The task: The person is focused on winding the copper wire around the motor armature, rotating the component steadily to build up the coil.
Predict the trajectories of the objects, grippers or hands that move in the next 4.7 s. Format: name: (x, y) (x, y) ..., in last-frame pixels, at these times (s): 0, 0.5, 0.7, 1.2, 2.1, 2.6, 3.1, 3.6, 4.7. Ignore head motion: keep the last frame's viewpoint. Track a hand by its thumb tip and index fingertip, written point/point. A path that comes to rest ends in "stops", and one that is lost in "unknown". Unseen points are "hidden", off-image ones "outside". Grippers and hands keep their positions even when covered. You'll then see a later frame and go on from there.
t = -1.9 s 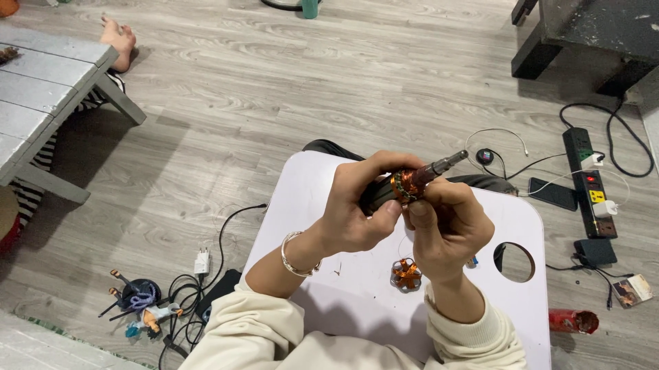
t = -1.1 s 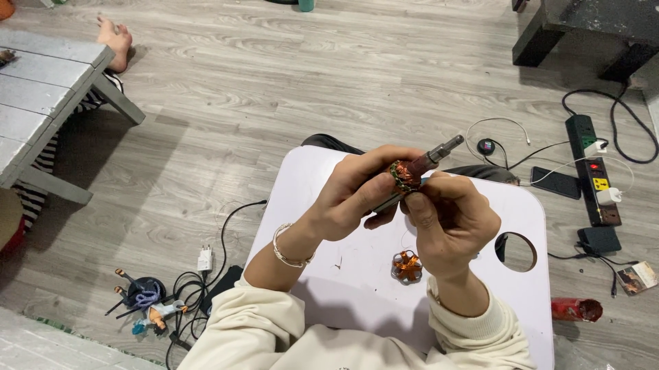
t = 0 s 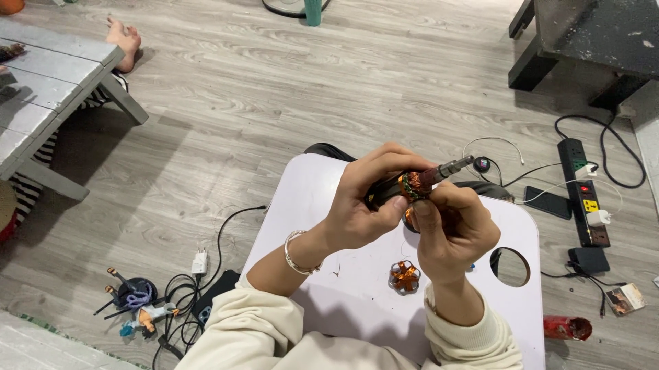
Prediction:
left hand: (405, 198)/(429, 165) (402, 197)/(431, 163) (399, 189)/(426, 159) (389, 171)/(428, 154) (395, 195)/(426, 168) (398, 197)/(428, 171) (400, 203)/(431, 174) (393, 181)/(430, 157) (402, 196)/(430, 167)

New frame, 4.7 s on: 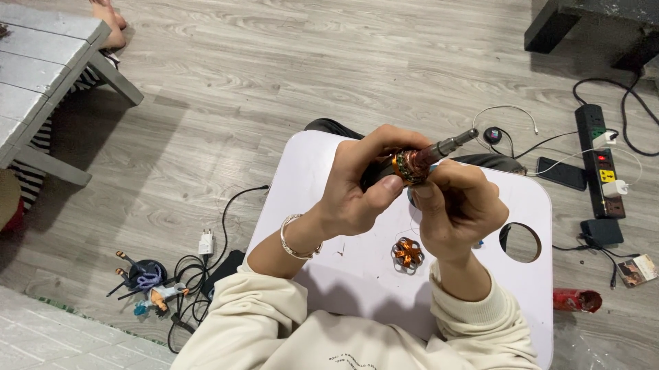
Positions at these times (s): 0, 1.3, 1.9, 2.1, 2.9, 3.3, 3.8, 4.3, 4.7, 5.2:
motor armature with steel shaft: (407, 168) (397, 175) (407, 172) (406, 172) (420, 162) (420, 168) (415, 175) (407, 179) (415, 171) (414, 168)
left hand: (404, 174)/(435, 141) (396, 187)/(427, 153) (398, 188)/(430, 154) (404, 182)/(436, 148) (405, 174)/(441, 126) (403, 177)/(436, 137) (402, 191)/(432, 145) (396, 189)/(426, 152) (406, 192)/(430, 127) (408, 183)/(432, 135)
right hand: (421, 176)/(422, 181) (419, 181)/(421, 186) (420, 182)/(423, 190) (420, 182)/(421, 188) (439, 186)/(442, 182) (434, 193)/(446, 185) (438, 193)/(444, 191) (430, 194)/(437, 184) (433, 188)/(442, 181) (430, 189)/(436, 185)

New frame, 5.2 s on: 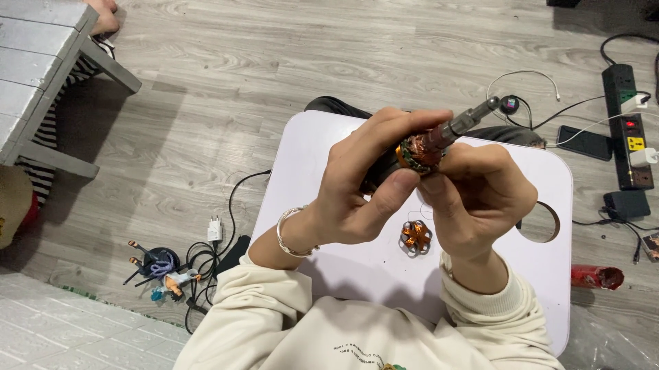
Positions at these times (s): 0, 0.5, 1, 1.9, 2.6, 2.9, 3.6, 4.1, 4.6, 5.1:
motor armature with steel shaft: (416, 154) (403, 160) (400, 164) (418, 138) (404, 153) (406, 153) (413, 142) (424, 143) (414, 147) (406, 143)
left hand: (408, 174)/(436, 115) (399, 181)/(424, 129) (401, 183)/(423, 139) (399, 143)/(438, 101) (395, 170)/(423, 127) (402, 167)/(426, 133) (408, 160)/(428, 122) (407, 155)/(444, 110) (410, 167)/(431, 118) (400, 159)/(421, 117)
right hand: (435, 177)/(442, 170) (423, 177)/(434, 171) (419, 180)/(431, 172) (429, 158)/(440, 158) (419, 174)/(427, 162) (422, 173)/(431, 161) (429, 164)/(439, 157) (439, 168)/(447, 161) (432, 166)/(438, 155) (419, 164)/(429, 155)

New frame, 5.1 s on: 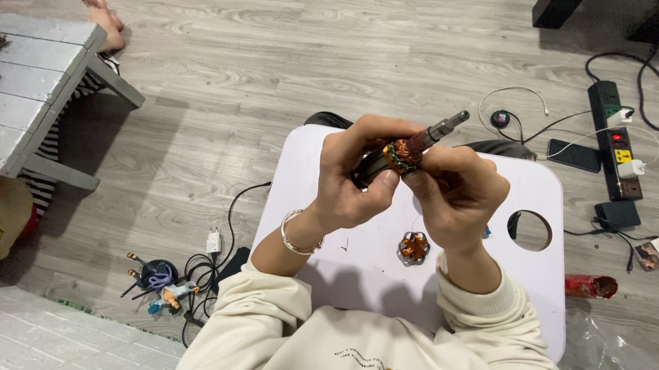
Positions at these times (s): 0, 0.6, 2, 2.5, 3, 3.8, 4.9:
left hand: (394, 170)/(412, 131) (395, 168)/(420, 130) (395, 168)/(423, 134) (401, 175)/(414, 137) (397, 161)/(422, 128) (406, 158)/(424, 127) (395, 151)/(425, 123)
right hand: (412, 174)/(421, 166) (409, 168)/(413, 174) (425, 168)/(430, 172) (420, 167)/(425, 174) (421, 167)/(429, 170) (421, 170)/(433, 165) (428, 166)/(434, 166)

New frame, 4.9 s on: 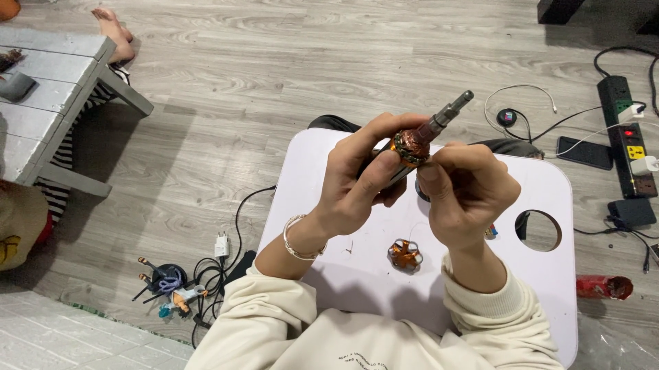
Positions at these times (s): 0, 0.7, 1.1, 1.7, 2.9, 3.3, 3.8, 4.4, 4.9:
motor armature with steel shaft: (409, 148) (403, 157) (403, 155) (400, 158) (421, 148) (418, 151) (426, 143) (411, 152) (418, 154)
small flower-shaped copper coil stator: (404, 255) (395, 262) (396, 262) (394, 260) (394, 258) (400, 255) (397, 252) (398, 245) (396, 243)
left hand: (394, 151)/(424, 120) (395, 172)/(424, 132) (389, 171)/(426, 119) (393, 173)/(423, 121) (410, 172)/(421, 108) (396, 162)/(427, 115) (411, 165)/(426, 114) (390, 166)/(423, 126) (405, 179)/(430, 126)
right hand: (429, 165)/(436, 165) (422, 175)/(428, 171) (417, 172)/(425, 172) (422, 175)/(430, 177) (431, 169)/(440, 169) (431, 174)/(437, 168) (434, 162)/(447, 165) (423, 171)/(433, 174) (431, 176)/(437, 174)

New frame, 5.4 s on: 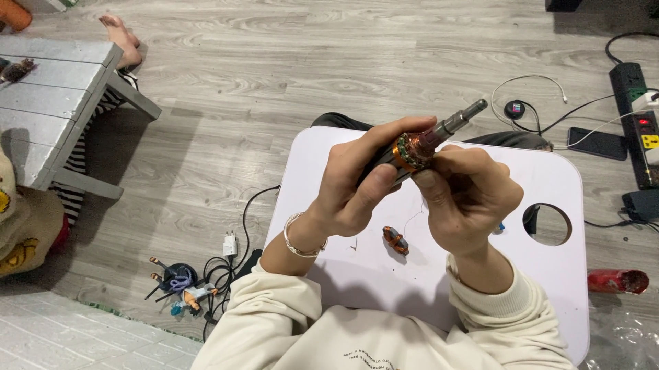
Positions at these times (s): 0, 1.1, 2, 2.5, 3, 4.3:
small flower-shaped copper coil stator: (395, 242) (378, 244) stops
left hand: (390, 167)/(425, 122) (384, 161)/(428, 131) (399, 167)/(416, 136) (383, 149)/(422, 124) (394, 173)/(417, 133) (399, 166)/(428, 128)

